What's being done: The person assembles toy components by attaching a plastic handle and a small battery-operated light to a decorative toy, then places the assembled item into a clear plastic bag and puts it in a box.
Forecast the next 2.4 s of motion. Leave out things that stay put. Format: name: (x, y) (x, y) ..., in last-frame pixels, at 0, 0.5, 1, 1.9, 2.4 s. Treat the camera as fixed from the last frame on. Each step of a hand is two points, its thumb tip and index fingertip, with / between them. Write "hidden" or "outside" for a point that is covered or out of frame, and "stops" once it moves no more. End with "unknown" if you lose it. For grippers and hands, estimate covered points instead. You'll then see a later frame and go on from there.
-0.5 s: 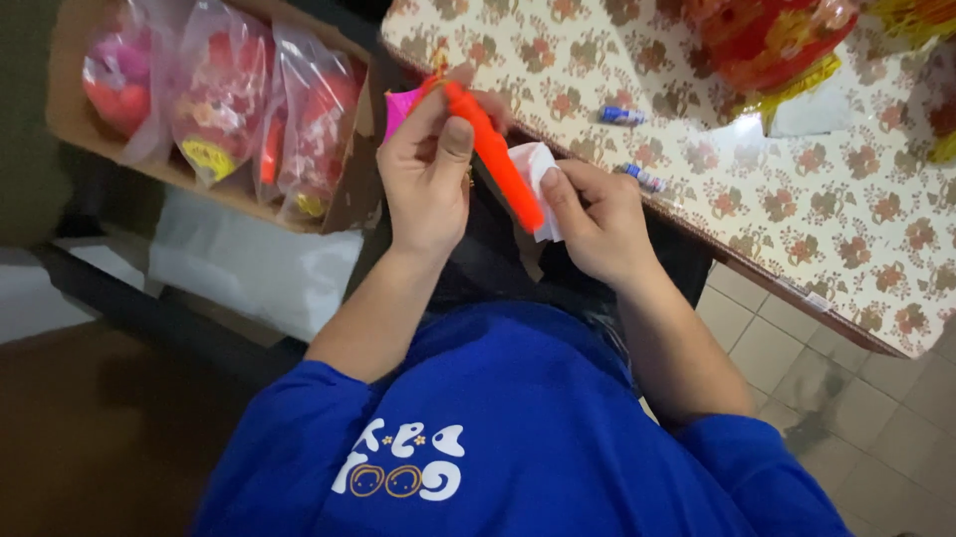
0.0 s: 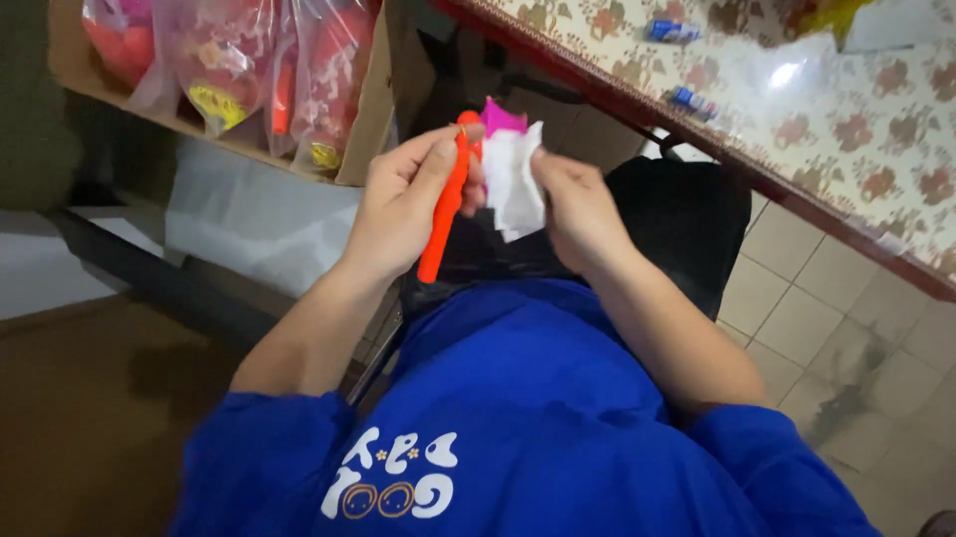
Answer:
toy lantern with pink roof and orange handle: (475, 157) (474, 177) (482, 187) (468, 185) (446, 157)
white tissue: (514, 179) (474, 205) (488, 220) (487, 192) (494, 190)
left hand: (453, 141)/(481, 130) (472, 249)/(476, 214) (463, 263)/(420, 186) (407, 198)/(466, 203) (423, 173)/(431, 137)
right hand: (534, 154)/(517, 177) (468, 211)/(452, 214) (497, 196)/(479, 212) (476, 212)/(477, 225) (470, 252)/(472, 199)

